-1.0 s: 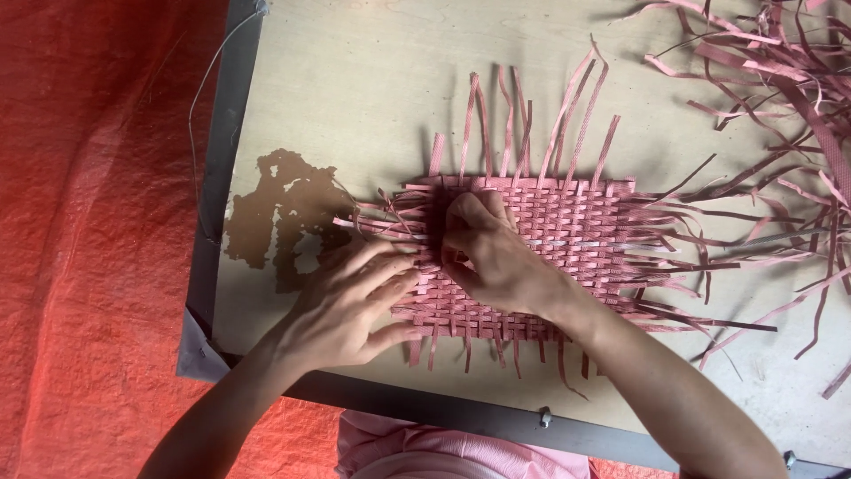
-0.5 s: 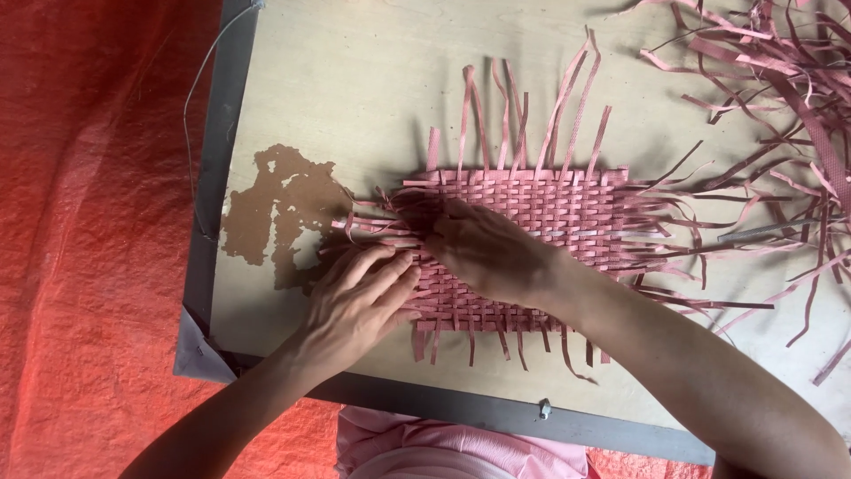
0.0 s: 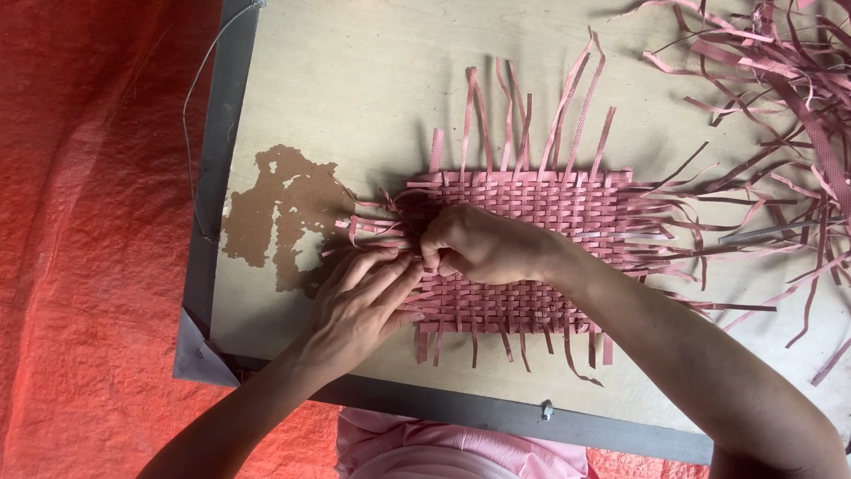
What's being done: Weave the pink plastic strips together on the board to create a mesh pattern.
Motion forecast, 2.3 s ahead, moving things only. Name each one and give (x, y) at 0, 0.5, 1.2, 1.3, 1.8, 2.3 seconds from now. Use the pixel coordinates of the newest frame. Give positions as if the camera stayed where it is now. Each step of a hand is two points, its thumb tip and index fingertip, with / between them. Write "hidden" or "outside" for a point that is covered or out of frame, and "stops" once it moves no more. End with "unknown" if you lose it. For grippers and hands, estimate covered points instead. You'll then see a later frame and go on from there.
left hand: (419, 315)/(419, 268) (420, 312)/(422, 263) (421, 311)/(423, 264) (419, 309)/(422, 267) (423, 310)/(424, 262) (433, 290)/(431, 265)
right hand: (438, 269)/(437, 275) (436, 273)/(437, 280) (433, 274)/(419, 277) (439, 275)/(425, 279) (445, 273)/(433, 274) (448, 271)/(436, 274)

